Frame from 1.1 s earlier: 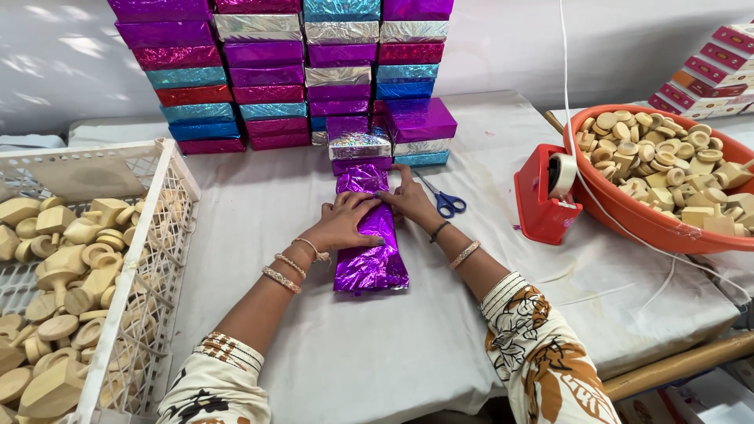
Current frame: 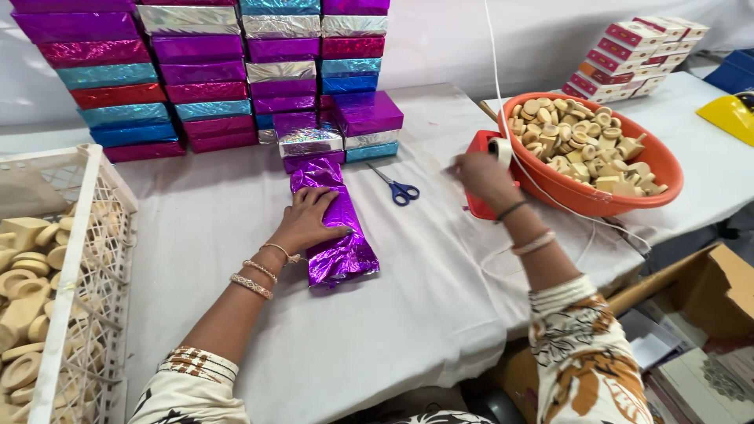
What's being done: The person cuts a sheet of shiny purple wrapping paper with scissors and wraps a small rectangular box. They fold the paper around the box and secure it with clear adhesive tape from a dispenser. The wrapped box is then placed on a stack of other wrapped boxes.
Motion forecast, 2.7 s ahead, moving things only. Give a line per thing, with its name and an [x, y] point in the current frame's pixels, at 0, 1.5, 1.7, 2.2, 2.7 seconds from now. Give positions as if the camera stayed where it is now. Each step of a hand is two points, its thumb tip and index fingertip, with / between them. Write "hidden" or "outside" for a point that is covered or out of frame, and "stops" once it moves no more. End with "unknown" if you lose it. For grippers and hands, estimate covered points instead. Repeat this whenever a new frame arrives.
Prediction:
piece of clear adhesive tape: hidden [510, 182] [511, 185] [478, 213] [355, 193]
right hand: [450, 176]/[456, 176] [515, 184]/[515, 187] [515, 187]/[515, 190] [481, 211]/[481, 212] [358, 196]/[362, 195]

